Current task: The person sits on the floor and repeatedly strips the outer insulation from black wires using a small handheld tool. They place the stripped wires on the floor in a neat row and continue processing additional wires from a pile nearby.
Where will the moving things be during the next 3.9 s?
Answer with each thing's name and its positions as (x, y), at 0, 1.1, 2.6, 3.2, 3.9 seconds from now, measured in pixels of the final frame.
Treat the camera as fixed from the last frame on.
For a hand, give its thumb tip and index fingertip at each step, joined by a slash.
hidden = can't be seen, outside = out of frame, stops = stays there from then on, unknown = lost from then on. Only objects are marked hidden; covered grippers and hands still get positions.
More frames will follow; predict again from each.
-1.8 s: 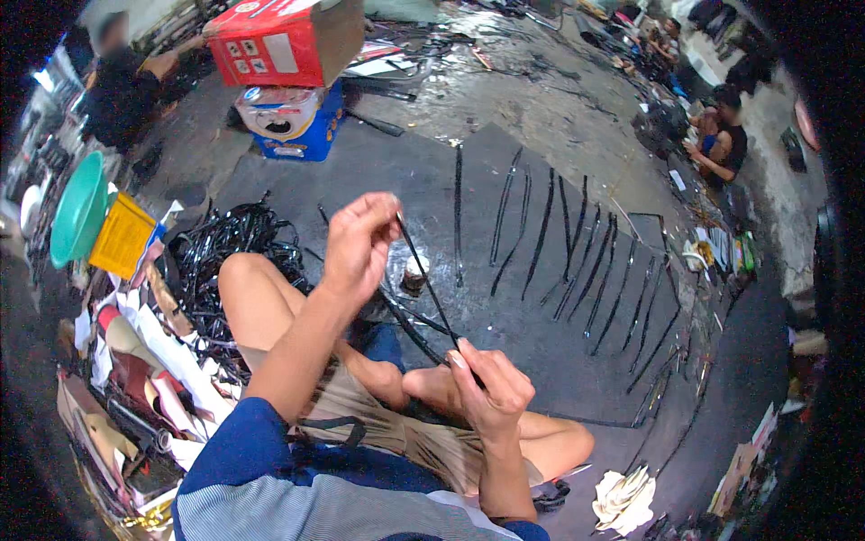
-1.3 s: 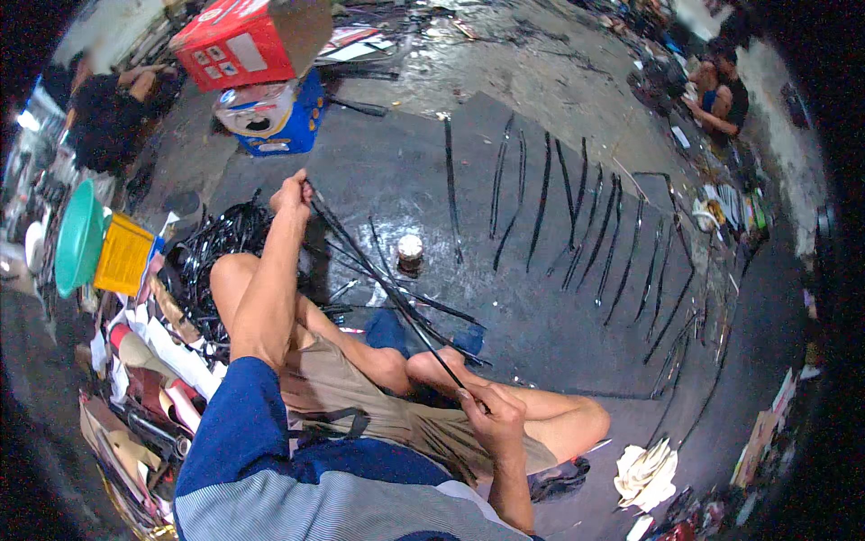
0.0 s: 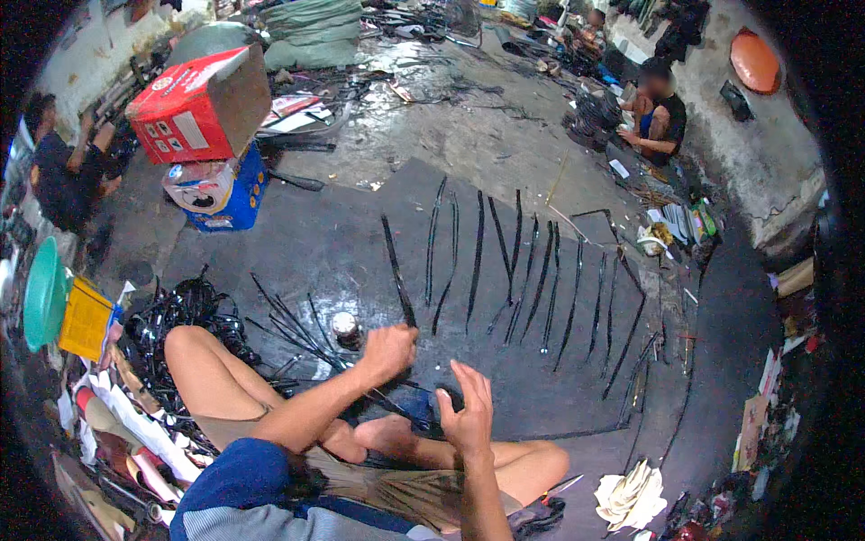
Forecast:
black strip: (397, 277) (395, 414) (360, 383) hidden hidden
black strip: (453, 264) (453, 264) (453, 264) (448, 267) (451, 409)
left hand: (410, 346)/(409, 339) (368, 370)/(369, 363) (348, 279)/(342, 267) (466, 344)/(467, 341) (430, 373)/(428, 368)
right hand: (442, 393)/(453, 364) (378, 395)/(377, 384) (411, 444)/(431, 450) (492, 420)/(507, 408) (428, 393)/(432, 377)

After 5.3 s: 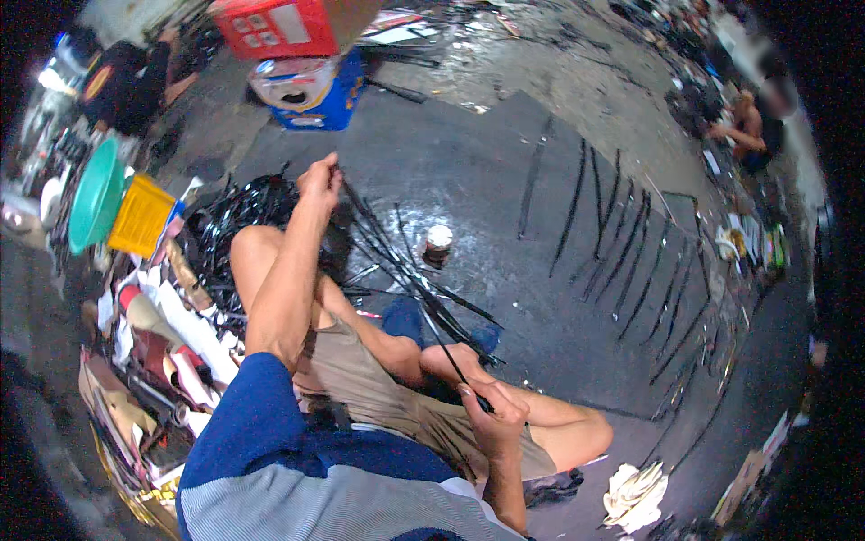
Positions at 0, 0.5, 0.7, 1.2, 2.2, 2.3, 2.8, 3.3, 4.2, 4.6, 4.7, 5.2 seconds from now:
black strip: (406, 281) (440, 292) hidden hidden hidden hidden hidden hidden hidden hidden hidden hidden
black strip: (531, 176) (531, 176) (531, 176) (523, 186) (528, 320) (514, 319) (424, 238) (423, 287) hidden hidden hidden hidden
black strip: (573, 206) (573, 206) (573, 206) (573, 206) (573, 206) (573, 206) (573, 206) (573, 206) (576, 209) (546, 231) (541, 252) (507, 328)
left hand: (335, 154)/(330, 160) (374, 164)/(369, 156) (509, 226)/(520, 220) (530, 250)/(537, 243) (496, 270)/(502, 263) (480, 259)/(484, 256) (353, 144)/(355, 145) (347, 179)/(339, 185) (409, 208)/(403, 188) (514, 303)/(534, 286) (517, 314)/(534, 300) (488, 286)/(489, 276)
right hand: (466, 388)/(472, 383) (473, 380)/(480, 376) (482, 374)/(504, 360) (551, 360)/(569, 351) (508, 293)/(519, 279) (491, 290)/(500, 280) (472, 336)/(480, 327) (489, 390)/(495, 384) (542, 272)/(551, 274) (528, 299)/(535, 300) (529, 315)/(535, 313) (481, 315)/(499, 293)

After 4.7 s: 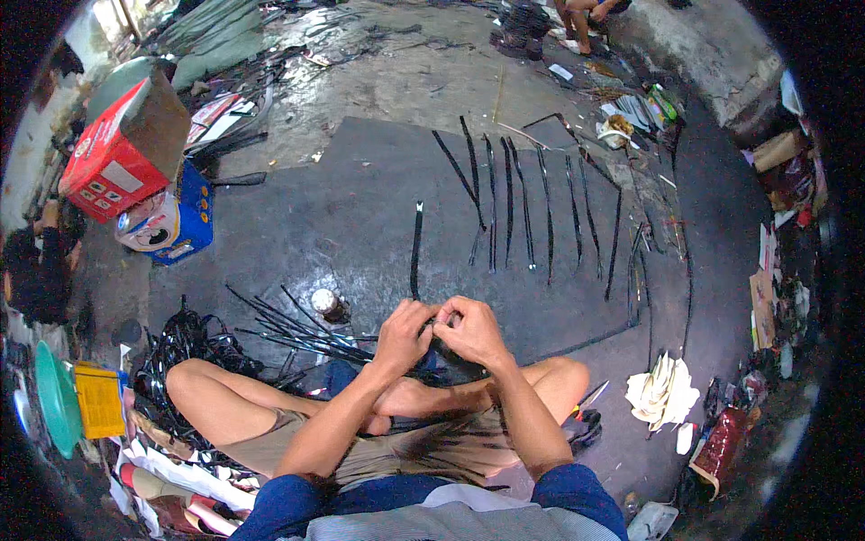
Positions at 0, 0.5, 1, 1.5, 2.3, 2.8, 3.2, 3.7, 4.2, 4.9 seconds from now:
black strip: (415, 264) (408, 355) (396, 362) (374, 379) (341, 367) hidden hidden hidden hidden hidden
black strip: (464, 180) (464, 180) (464, 180) (464, 180) (464, 180) (464, 180) (464, 180) (433, 253) (380, 259) (405, 282)
black strip: (474, 172) (474, 172) (474, 172) (474, 172) (474, 172) (474, 172) (474, 172) (442, 229) (415, 274) (426, 291)
left hand: (428, 327)/(436, 306) (373, 327)/(369, 317) (351, 335)/(352, 325) (295, 313)/(298, 310) (221, 298)/(220, 306) (232, 305)/(210, 304) (357, 339)/(351, 325) (429, 276)/(406, 262) (316, 216)/(319, 231) (356, 261)/(364, 259)
right hand: (437, 323)/(443, 318) (379, 356)/(383, 329) (369, 361)/(366, 339) (363, 377)/(355, 364) (441, 410)/(436, 396) (487, 240)/(492, 229) (483, 226)/(493, 206) (440, 270)/(451, 239) (474, 316)/(480, 286) (375, 305)/(376, 256)

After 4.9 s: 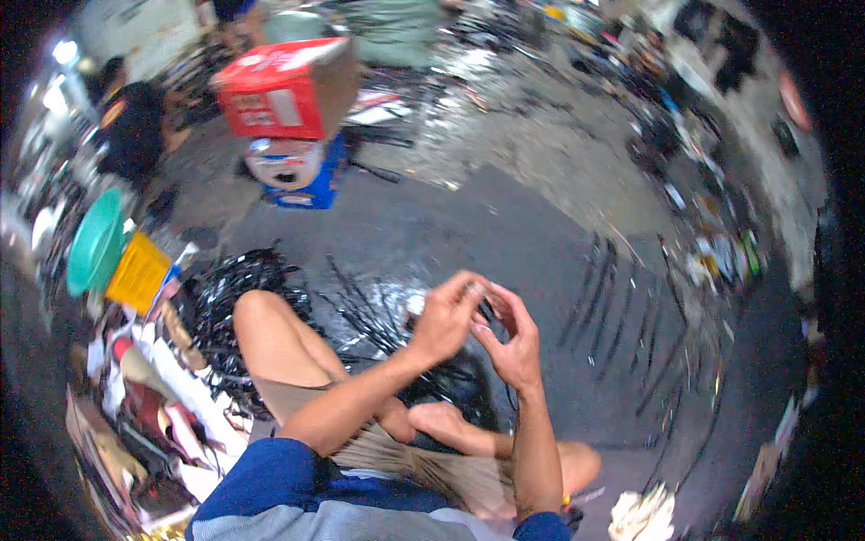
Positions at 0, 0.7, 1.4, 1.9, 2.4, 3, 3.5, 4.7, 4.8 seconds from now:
black strip: (497, 325) (521, 314) (511, 332) (385, 312) (411, 374) hidden hidden hidden hidden
black strip: (502, 342) (503, 359) (503, 359) (503, 359) (503, 359) (514, 315) (490, 364) (473, 375) (472, 377)
left hand: (484, 287)/(489, 288) (482, 297)/(482, 292) (442, 295)/(445, 294) (316, 231)/(318, 230) (322, 268)/(323, 270) (361, 279)/(344, 267) (476, 327)/(480, 328) (444, 331)/(447, 330) (443, 328)/(445, 327)
right hand: (478, 328)/(497, 291) (477, 316)/(479, 300) (448, 324)/(448, 310) (428, 372)/(432, 361) (481, 439)/(484, 434) (491, 328)/(502, 326) (498, 361)/(497, 365) (455, 357)/(461, 349) (454, 359)/(460, 350)

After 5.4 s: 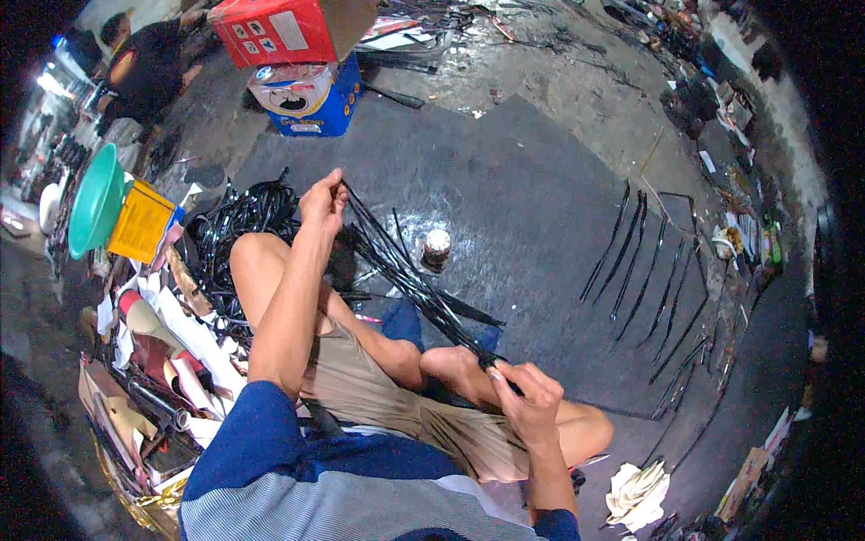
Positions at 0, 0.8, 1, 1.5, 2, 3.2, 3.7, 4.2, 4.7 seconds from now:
black strip: (611, 241) (611, 240) (609, 247) (594, 252) (540, 330) (453, 285) (433, 294) (434, 311) hidden
left hand: (338, 171)/(337, 175) (346, 210)/(329, 208) (387, 232)/(382, 212) (526, 314)/(543, 289) (516, 306)/(519, 293) (383, 177)/(386, 177) (348, 180)/(344, 186) (352, 216)/(345, 229) (412, 250)/(411, 229)
right hand: (496, 374)/(501, 364) (571, 293)/(582, 298) (574, 299)/(584, 307) (560, 300)/(566, 300) (506, 320)/(523, 300) (475, 326)/(483, 318) (510, 395)/(515, 388) (523, 404)/(537, 398) (575, 289)/(590, 297)

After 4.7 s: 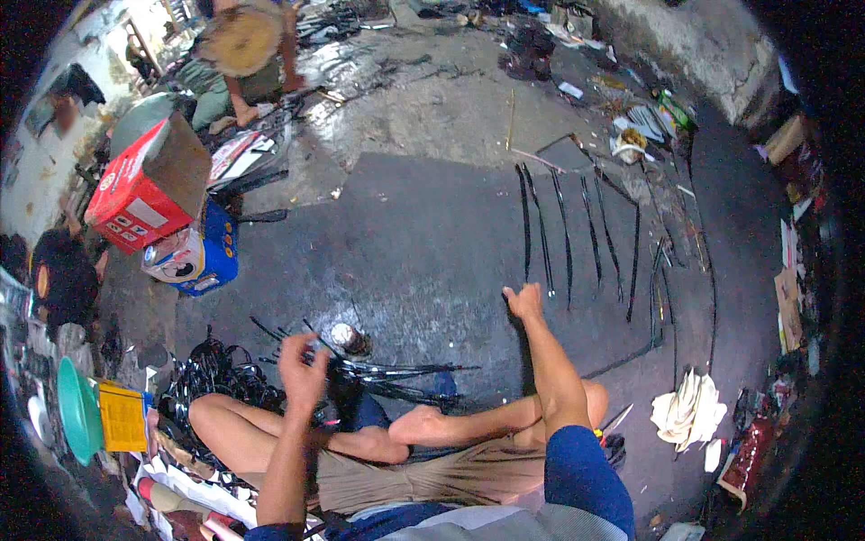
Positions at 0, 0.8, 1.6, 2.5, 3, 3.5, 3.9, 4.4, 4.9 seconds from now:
black strip: (527, 227) (415, 339) (382, 381) (339, 393) (338, 388) hidden hidden hidden hidden
black strip: (542, 230) (542, 230) (542, 230) (542, 230) (542, 230) (542, 230) (539, 231) (494, 281) (444, 377)
left hand: (324, 353)/(313, 337) (403, 366)/(401, 361) (364, 354)/(362, 346) (273, 322)/(273, 320) (231, 318)/(232, 324) (247, 336)/(230, 338) (298, 397)/(288, 377) (467, 356)/(464, 325) (414, 357)/(411, 348)
right hand: (502, 291)/(523, 288) (421, 370)/(424, 338) (371, 374)/(368, 354) (353, 396)/(349, 387) (447, 433)/(450, 427) (538, 315)/(545, 310) (542, 294)/(554, 294) (487, 335)/(492, 327) (419, 375)/(422, 351)

